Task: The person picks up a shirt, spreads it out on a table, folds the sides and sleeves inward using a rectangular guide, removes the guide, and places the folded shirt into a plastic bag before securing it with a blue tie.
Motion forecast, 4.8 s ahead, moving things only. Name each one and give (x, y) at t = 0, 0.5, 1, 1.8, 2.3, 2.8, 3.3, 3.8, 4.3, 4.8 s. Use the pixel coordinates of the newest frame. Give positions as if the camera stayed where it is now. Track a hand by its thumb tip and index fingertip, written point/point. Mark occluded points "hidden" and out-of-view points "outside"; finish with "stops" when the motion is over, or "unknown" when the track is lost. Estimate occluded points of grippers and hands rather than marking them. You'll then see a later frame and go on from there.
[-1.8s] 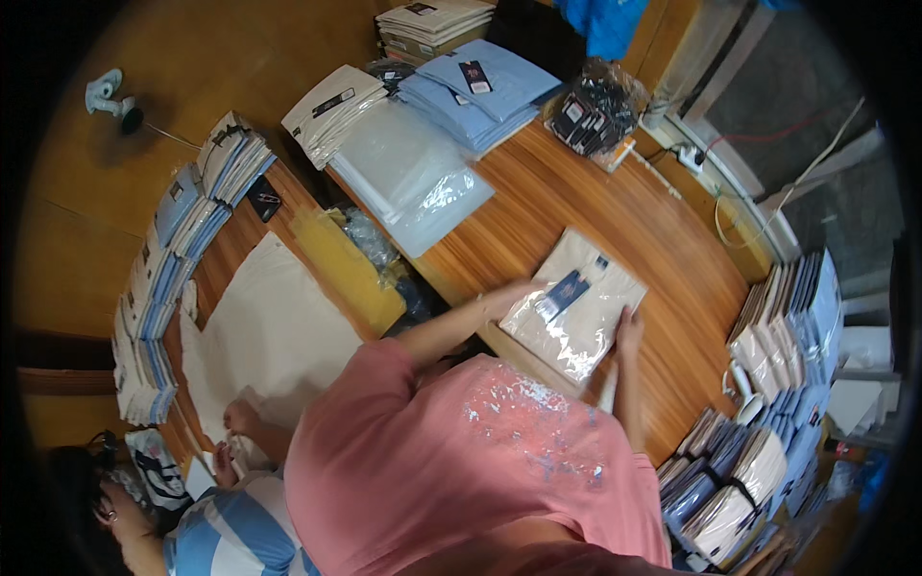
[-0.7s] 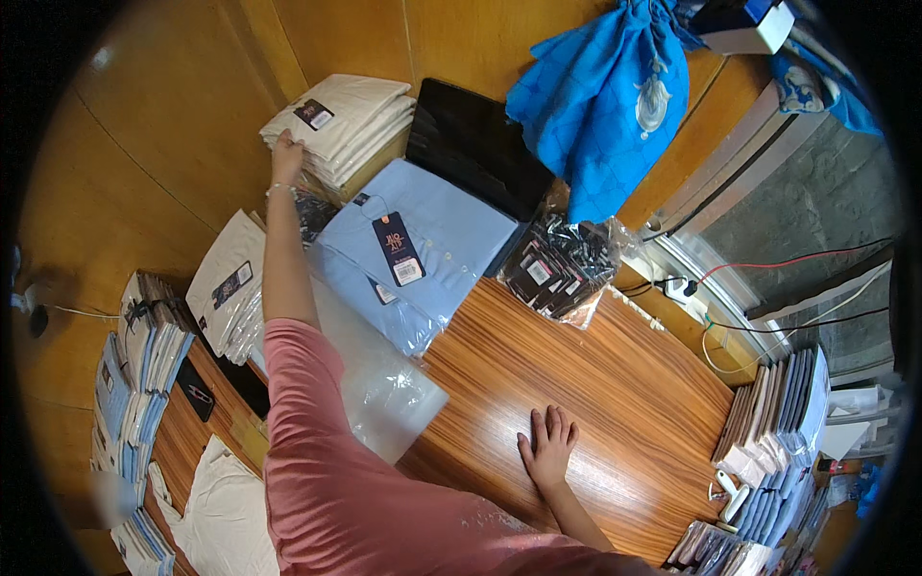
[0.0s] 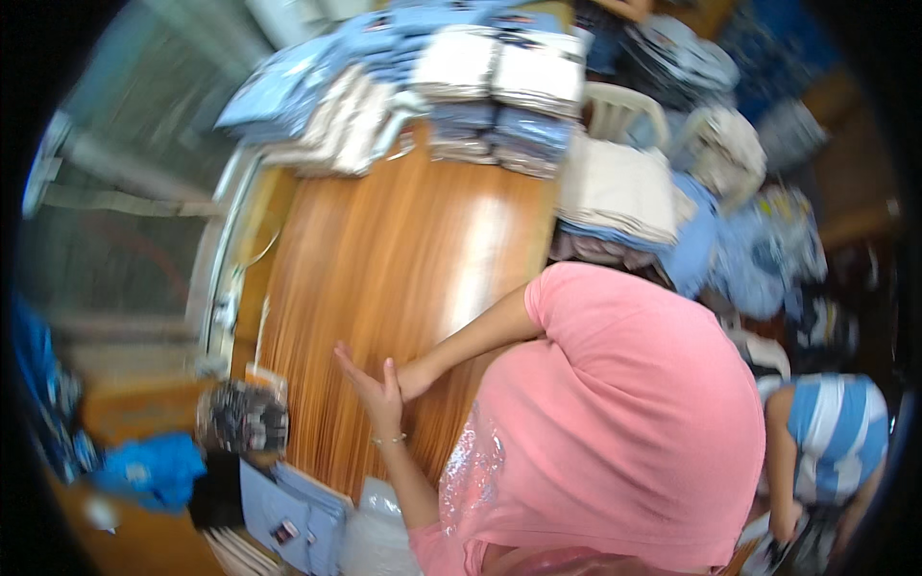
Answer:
cream buttoned shirt with tag: (622, 187) (637, 176) (638, 182) (674, 150) (729, 114) (679, 176) (675, 141) stops
left hand: (383, 360)/(335, 348) (613, 232)/(608, 214) (624, 177)/(628, 173) (666, 117)/(668, 113) (705, 84)/(699, 80) (645, 165)/(641, 161) (648, 152)/(643, 148) (654, 157)/(650, 153) (652, 170)/(649, 167) (658, 169)/(654, 166)
right hand: (395, 407)/(392, 405) (628, 210)/(622, 215) (642, 180)/(639, 178) (664, 150)/(665, 150) (730, 99)/(730, 93) (665, 164)/(663, 160) (680, 157)/(679, 154) (680, 166)/(680, 161) (682, 174)/(681, 170) (685, 177)/(685, 172)

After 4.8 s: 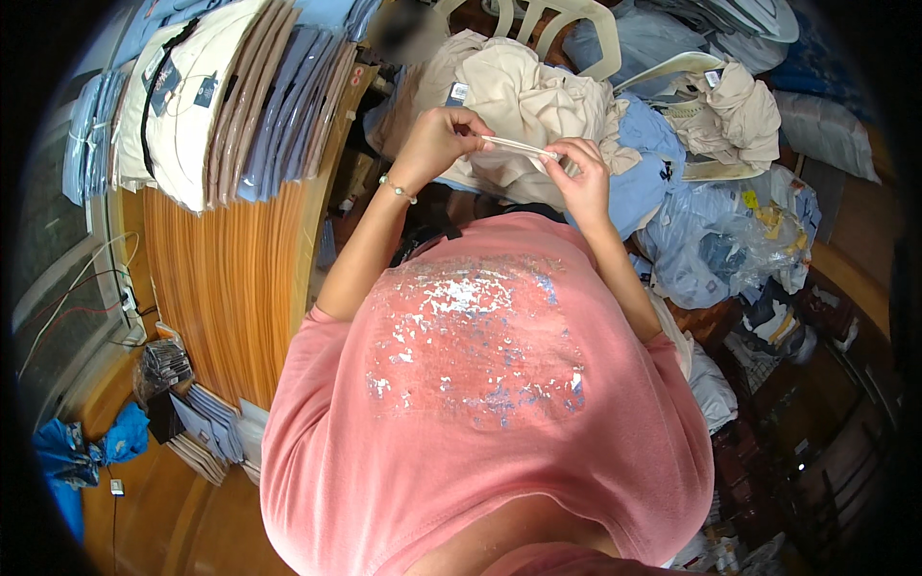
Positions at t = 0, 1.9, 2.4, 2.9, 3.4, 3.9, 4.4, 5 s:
cream buttoned shirt with tag: (524, 118) (446, 216) (224, 362) (241, 304) (242, 309) (231, 338) (175, 367) (178, 358)
left hand: (489, 146)/(485, 138) (310, 299)/(317, 292) (166, 419)/(162, 414) (279, 361)/(266, 353) (257, 363)/(248, 366) (246, 400)/(243, 395) (159, 444)/(156, 444) (220, 432)/(219, 433)
right hand: (546, 160)/(550, 151) (698, 183)/(688, 170) (116, 159)/(117, 156) (265, 220)/(243, 210) (265, 218)/(254, 199) (185, 201)/(187, 194) (64, 208)/(59, 193) (179, 197)/(174, 181)

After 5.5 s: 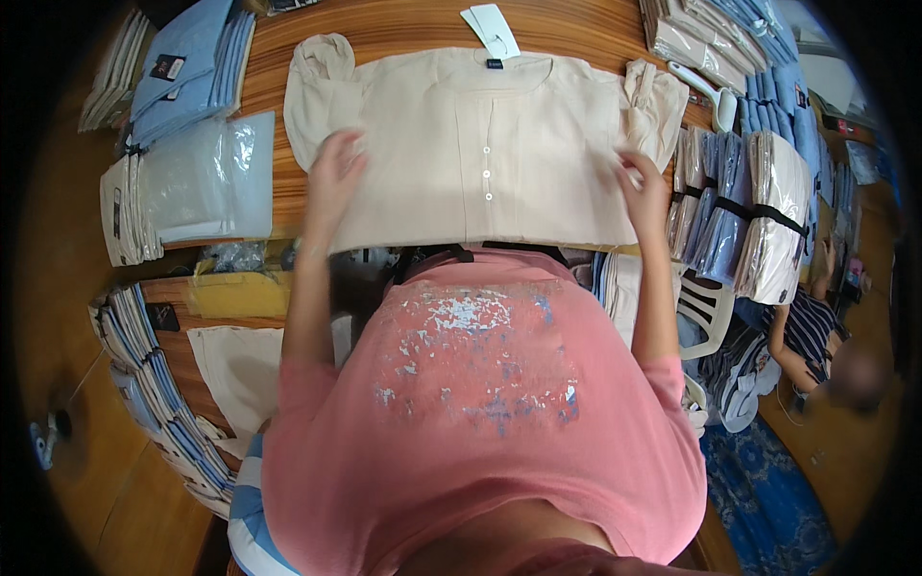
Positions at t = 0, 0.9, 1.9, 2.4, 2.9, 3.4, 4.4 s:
cream buttoned shirt with tag: (483, 151) (486, 156) (487, 147) (744, 22) (456, 67) (456, 100) (466, 106)
left hand: (367, 156)/(361, 138) (473, 95)/(466, 92) (336, 73)/(332, 68) unknown
right hand: (616, 169)/(619, 155) (494, 93)/(497, 91) (654, 97)/(655, 91) unknown

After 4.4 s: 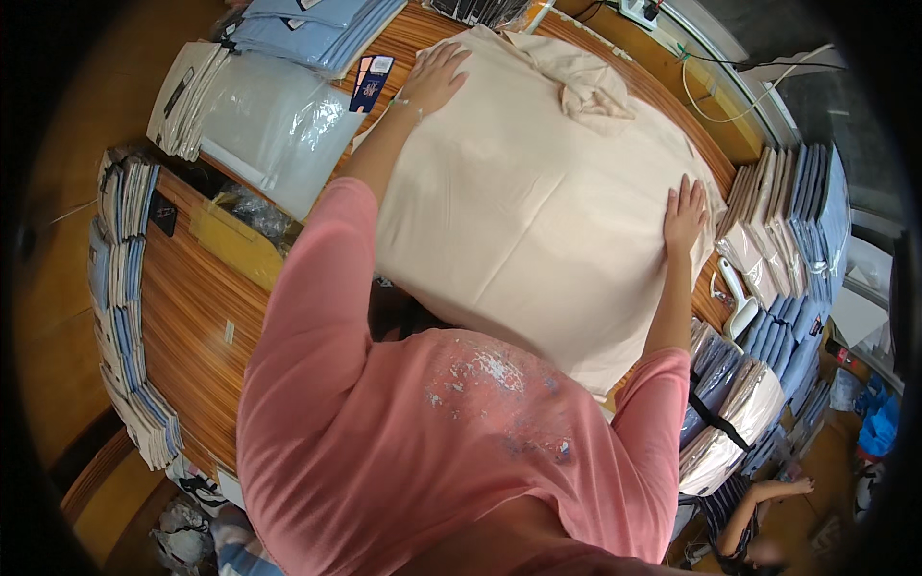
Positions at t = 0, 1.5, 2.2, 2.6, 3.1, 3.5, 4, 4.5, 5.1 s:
cream buttoned shirt with tag: (533, 209) (487, 204) (509, 206) (517, 206) (515, 215) stops
translucent rectangular folding guide: hidden hidden (544, 211) (608, 267) (585, 211) (468, 158) (451, 160) stops
left hand: (465, 74)/(467, 51) (184, 140)/(186, 136) (406, 138)/(406, 109) (406, 210)/(407, 175) (385, 162)/(379, 130) (407, 198)/(408, 160) (412, 202)/(420, 172) (412, 204)/(414, 173) (412, 204)/(409, 176)
right hand: (670, 192)/(685, 176) (496, 234)/(498, 207) (581, 272)/(593, 268) (634, 325)/(642, 322) (641, 284)/(660, 270) (514, 202)/(532, 193) (496, 207)/(525, 174) (494, 210)/(517, 177) (490, 217)/(510, 183)

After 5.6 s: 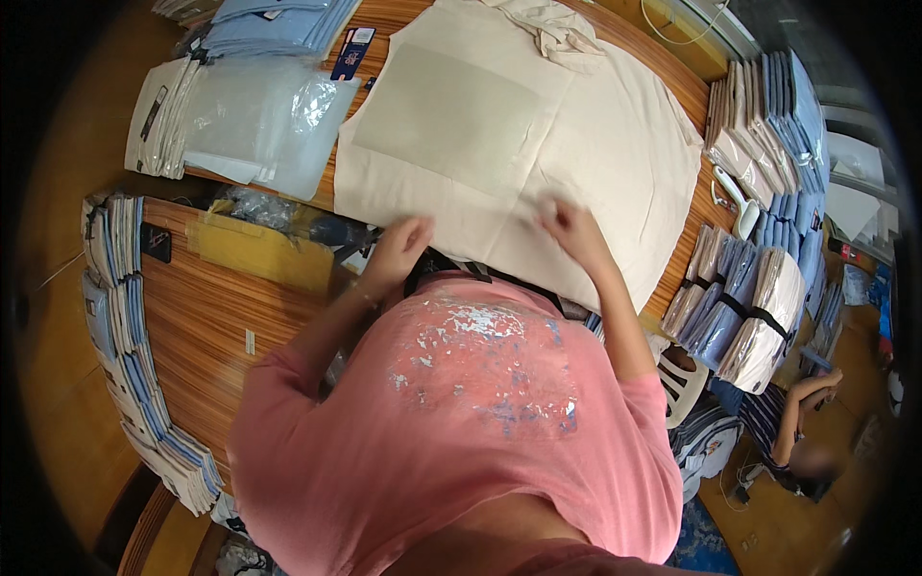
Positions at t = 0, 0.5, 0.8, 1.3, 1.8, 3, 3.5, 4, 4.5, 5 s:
cream buttoned shirt with tag: (526, 151) (526, 169) (534, 179) (555, 143) (569, 139) (519, 117) (513, 114) (553, 142) (569, 142) (550, 139)
left hand: (428, 235)/(428, 223) (396, 216)/(414, 213) (353, 215)/(354, 198) (501, 129)/(505, 113) (511, 118)/(513, 107) (417, 110)/(406, 88) (414, 111)/(435, 120) (382, 122)/(401, 127) (353, 138)/(333, 132) (543, 0)/outside
right hand: (538, 224)/(543, 217) (602, 324)/(612, 311) (647, 324)/(652, 314) (685, 242)/(684, 232) (678, 223)/(692, 222) outside (634, 84)/(613, 65) (615, 230)/(613, 213) (619, 245)/(613, 223) (681, 138)/(687, 126)

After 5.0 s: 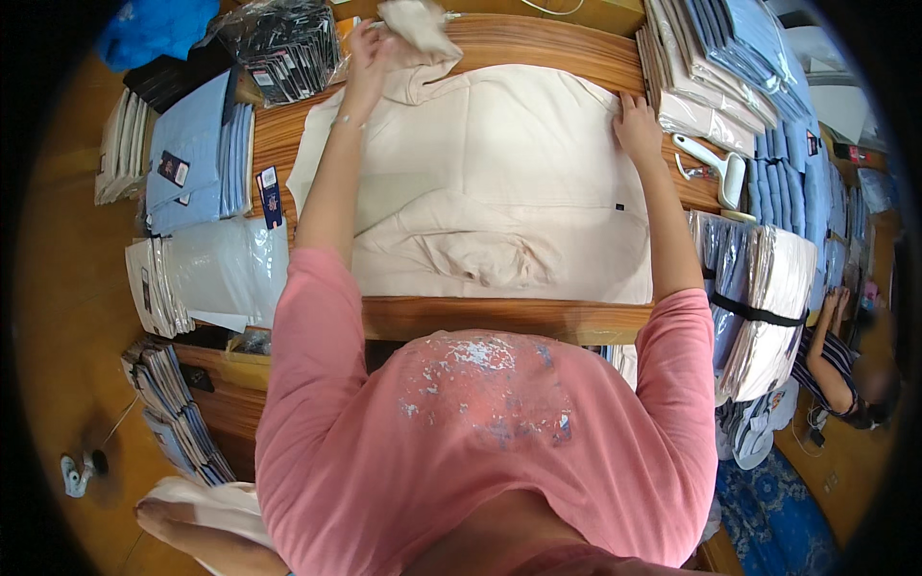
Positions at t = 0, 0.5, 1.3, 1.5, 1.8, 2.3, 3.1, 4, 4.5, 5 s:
cream buttoned shirt with tag: (483, 187) (475, 190) (481, 238) (488, 242) (486, 241) (461, 234) (424, 258) (456, 243) (476, 237) (486, 241)
left hand: (401, 53)/(385, 35) (345, 83)/(337, 86) (422, 265)/(418, 253) (421, 277)/(418, 267) (434, 280)/(436, 268) (460, 267)/(477, 248) (388, 230)/(388, 237) (336, 200)/(331, 201) (489, 258)/(498, 232) (541, 267)/(545, 229)
right hand: (624, 118)/(627, 101) (663, 120)/(659, 113) (661, 282)/(658, 273) (656, 294)/(653, 283) (657, 247)/(660, 239) (494, 138)/(484, 116) (336, 390)/(339, 376) (566, 235)/(570, 228) (644, 231)/(662, 228) (630, 247)/(639, 219)

